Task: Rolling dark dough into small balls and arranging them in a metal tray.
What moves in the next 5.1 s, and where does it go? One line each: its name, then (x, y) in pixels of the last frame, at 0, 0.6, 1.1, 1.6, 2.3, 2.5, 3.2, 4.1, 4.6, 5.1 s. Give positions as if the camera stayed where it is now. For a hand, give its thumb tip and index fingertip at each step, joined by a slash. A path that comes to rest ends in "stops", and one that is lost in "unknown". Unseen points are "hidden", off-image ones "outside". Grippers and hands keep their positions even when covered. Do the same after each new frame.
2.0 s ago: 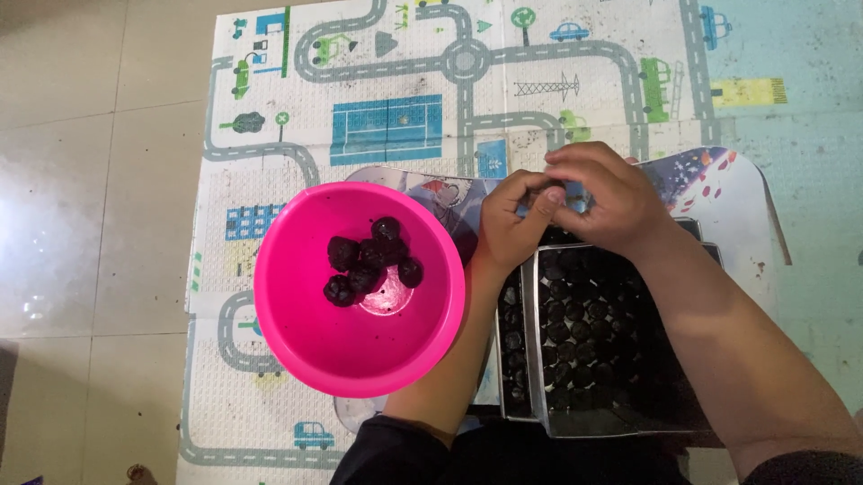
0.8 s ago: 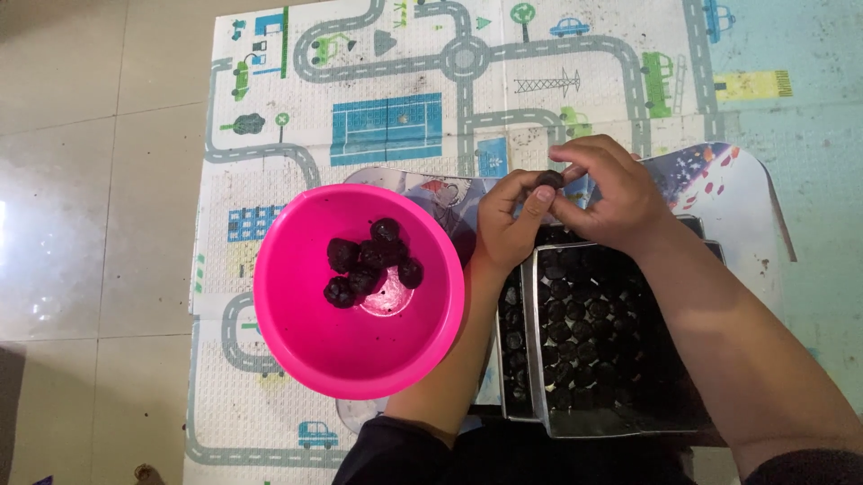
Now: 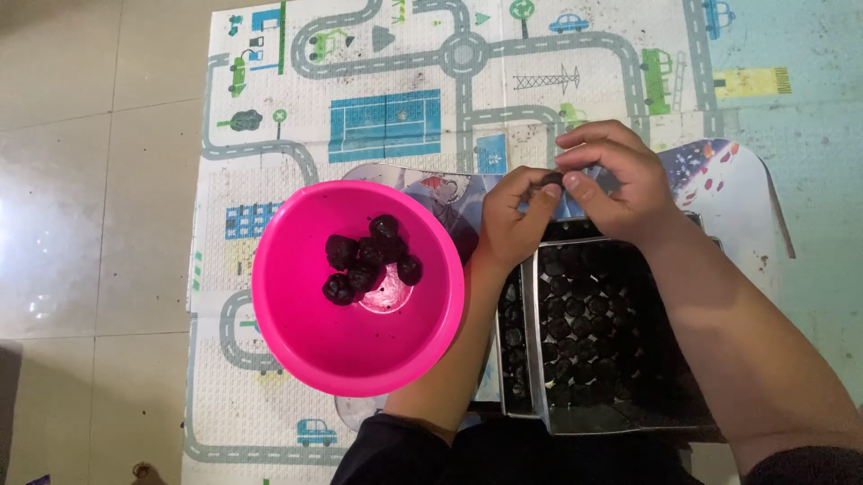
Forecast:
right hand: (566, 170)/(558, 158) (566, 163)/(564, 170) (572, 156)/(569, 166) (585, 152)/(577, 156) (571, 158)/(566, 168) (575, 156)/(570, 167) (571, 163)/(565, 173) (569, 168)/(565, 170) (576, 163)/(572, 176) (581, 155)/(574, 170)

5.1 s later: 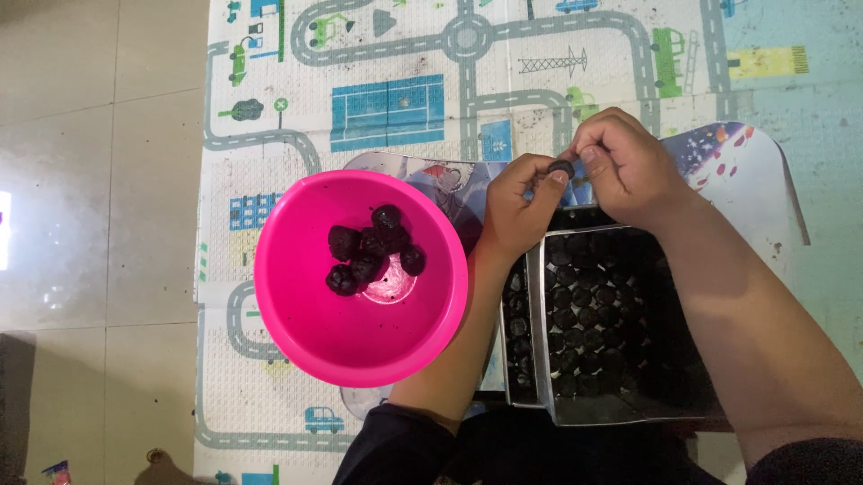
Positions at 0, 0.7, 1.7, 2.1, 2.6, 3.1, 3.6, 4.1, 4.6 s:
small dark dough piece: (561, 168) (561, 170) (558, 155) (558, 157) (558, 152) (555, 149) (554, 154) (557, 157) (554, 149)
left hand: (560, 171)/(566, 179) (560, 179)/(565, 174) (558, 164)/(564, 157) (560, 168)/(561, 158) (547, 162)/(549, 152) (548, 161)/(549, 141) (552, 161)/(553, 150) (551, 160)/(554, 154) (546, 161)/(540, 137)
right hand: (585, 140)/(578, 156) (621, 121)/(616, 115) (580, 141)/(571, 128) (569, 149)/(566, 146) (562, 162)/(564, 129) (564, 160)/(568, 137) (562, 156)/(562, 146) (561, 170)/(562, 138) (564, 159)/(566, 142)

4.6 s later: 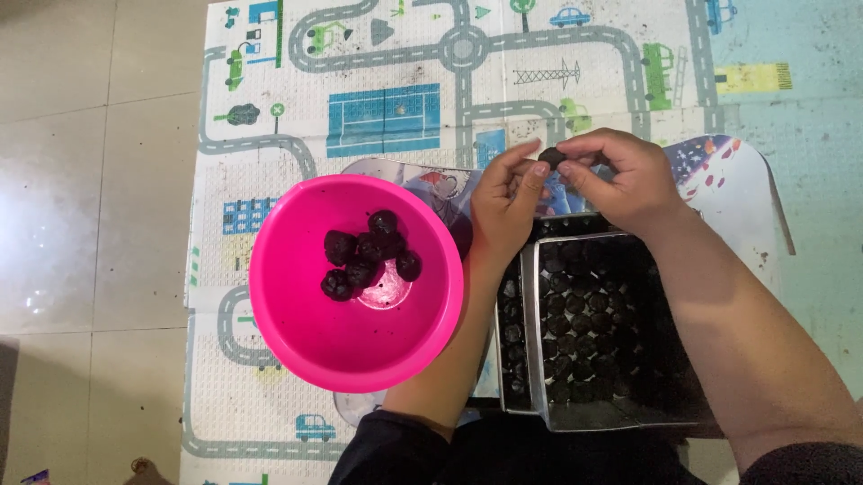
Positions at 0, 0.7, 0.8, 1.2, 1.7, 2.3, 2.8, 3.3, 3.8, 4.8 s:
left hand: (542, 169)/(537, 146) (543, 166)/(544, 150) (545, 167)/(546, 149) (548, 170)/(549, 156) (541, 170)/(534, 141) (551, 171)/(553, 160) (550, 168)/(553, 159) (553, 173)/(551, 163) (537, 173)/(519, 146) (539, 175)/(534, 158)
right hand: (561, 167)/(562, 150) (565, 163)/(563, 156) (562, 168)/(564, 153) (558, 167)/(561, 158) (557, 167)/(560, 154) (565, 161)/(562, 149) (559, 173)/(562, 154) (561, 177)/(558, 157) (726, 186)/(726, 159) (690, 298)/(679, 280)

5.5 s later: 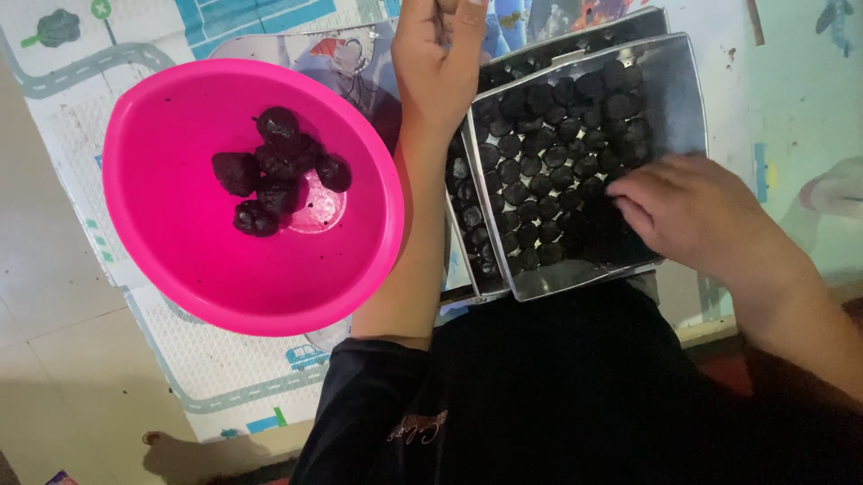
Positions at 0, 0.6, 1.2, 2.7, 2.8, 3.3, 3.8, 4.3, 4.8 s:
left hand: (478, 2)/outside (493, 18)/outside (502, 22)/outside (508, 22)/outside (508, 22)/outside (506, 20)/outside (508, 18)/outside (511, 15)/outside (515, 8)/outside
right hand: (625, 199)/(618, 188) (529, 195)/(521, 185) (302, 219)/(294, 194) (333, 246)/(324, 242) (331, 247)/(327, 241) (323, 253)/(323, 248) (331, 259)/(332, 256) (338, 261)/(333, 254) (316, 273)/(343, 257)

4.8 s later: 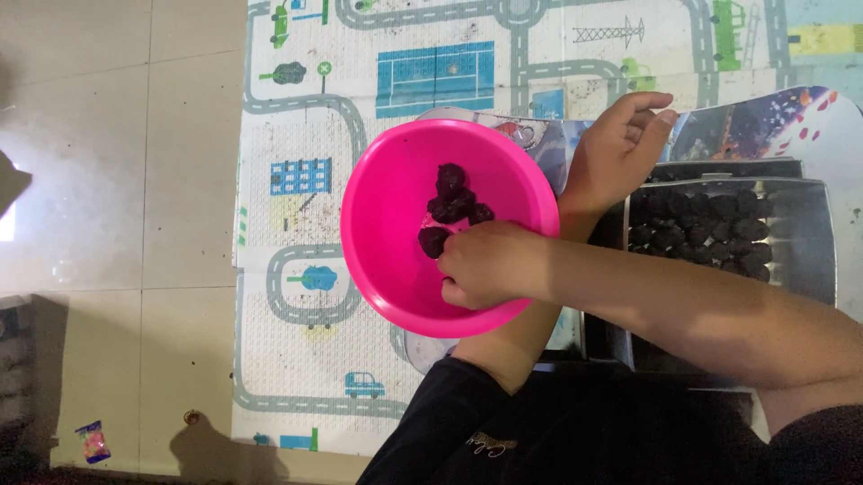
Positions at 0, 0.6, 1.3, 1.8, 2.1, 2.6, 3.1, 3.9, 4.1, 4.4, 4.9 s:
small dark dough piece: hidden hidden (658, 92) (665, 103) (674, 99) (690, 108) (678, 114) (706, 109) (732, 118) hidden hidden
left hand: (668, 124)/(667, 104) (677, 149)/(668, 91) (666, 111)/(666, 77) (648, 102)/(648, 119) (656, 104)/(665, 107) (664, 101)/(659, 123) (662, 99)/(649, 133) (637, 106)/(656, 126) (596, 125)/(623, 107) (661, 189)/(670, 103) (771, 439)/(757, 194)
right hand: (452, 283)/(471, 279) (617, 173)/(610, 163) (682, 94)/(676, 109) (680, 105)/(674, 83) (670, 111)/(682, 71) (686, 114)/(680, 76) (675, 126)/(671, 107) (691, 106)/(694, 94) (724, 103)/(706, 95) (718, 111)/(712, 138) (727, 110)/(698, 97)

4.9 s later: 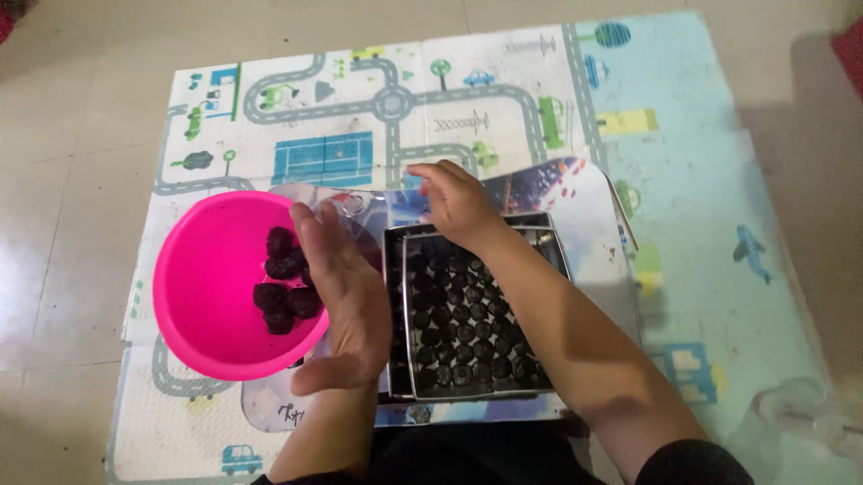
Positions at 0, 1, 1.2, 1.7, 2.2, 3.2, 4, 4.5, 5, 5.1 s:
small dark dough piece: hidden hidden hidden hidden hidden hidden (453, 245) (465, 253) (478, 253) (475, 250)
left hand: (296, 388)/(301, 214) (404, 260)/(480, 239) (349, 253)/(435, 197) (357, 235)/(424, 199) (392, 244)/(455, 214) (376, 241)/(462, 214) (465, 257)/(467, 242) (450, 246)/(459, 241) (464, 251)/(468, 248) (477, 254)/(476, 251)
right hand: (432, 178)/(410, 169) (356, 369)/(324, 237) (353, 397)/(312, 276) (341, 417)/(287, 299) (384, 337)/(325, 245) (391, 357)/(362, 298) (440, 251)/(432, 215) (444, 251)/(433, 227) (471, 260)/(455, 239) (483, 256)/(473, 236)

